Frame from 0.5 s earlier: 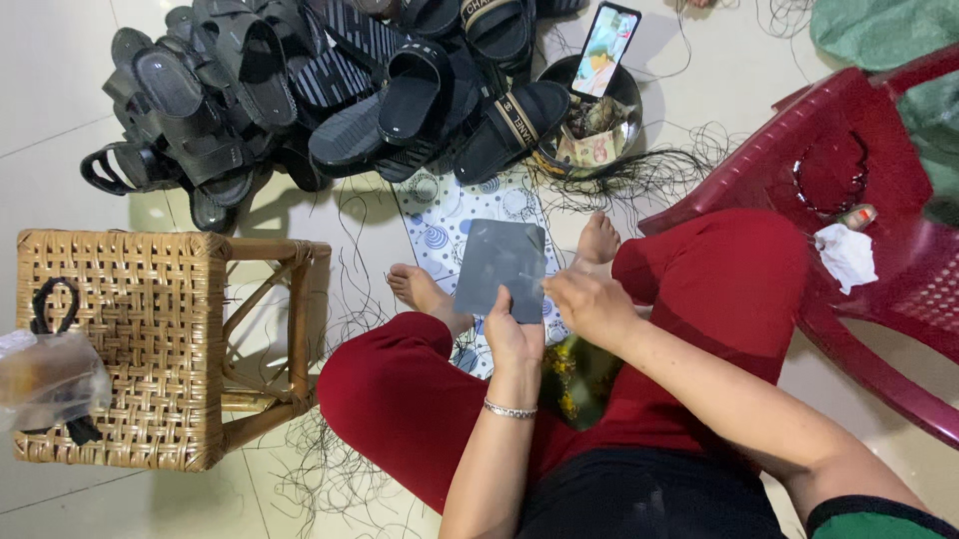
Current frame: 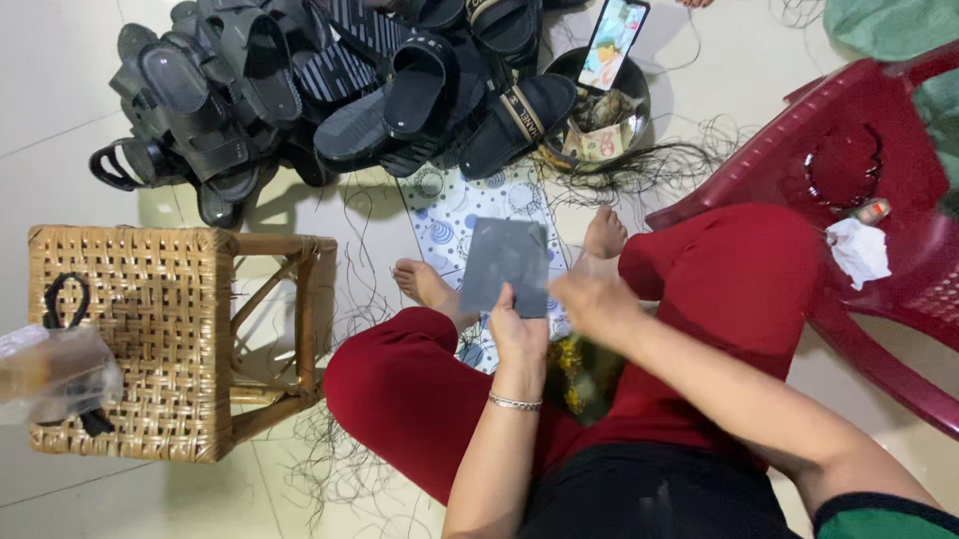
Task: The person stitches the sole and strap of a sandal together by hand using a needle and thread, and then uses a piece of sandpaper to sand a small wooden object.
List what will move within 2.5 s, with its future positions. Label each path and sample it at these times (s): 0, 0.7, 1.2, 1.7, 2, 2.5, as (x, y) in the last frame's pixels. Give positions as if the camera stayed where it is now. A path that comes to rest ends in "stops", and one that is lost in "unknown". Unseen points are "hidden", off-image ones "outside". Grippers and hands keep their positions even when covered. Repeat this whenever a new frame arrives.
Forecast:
small metal blade tool: (545, 286) (530, 303) (530, 297) (534, 274) (535, 278) (536, 285)

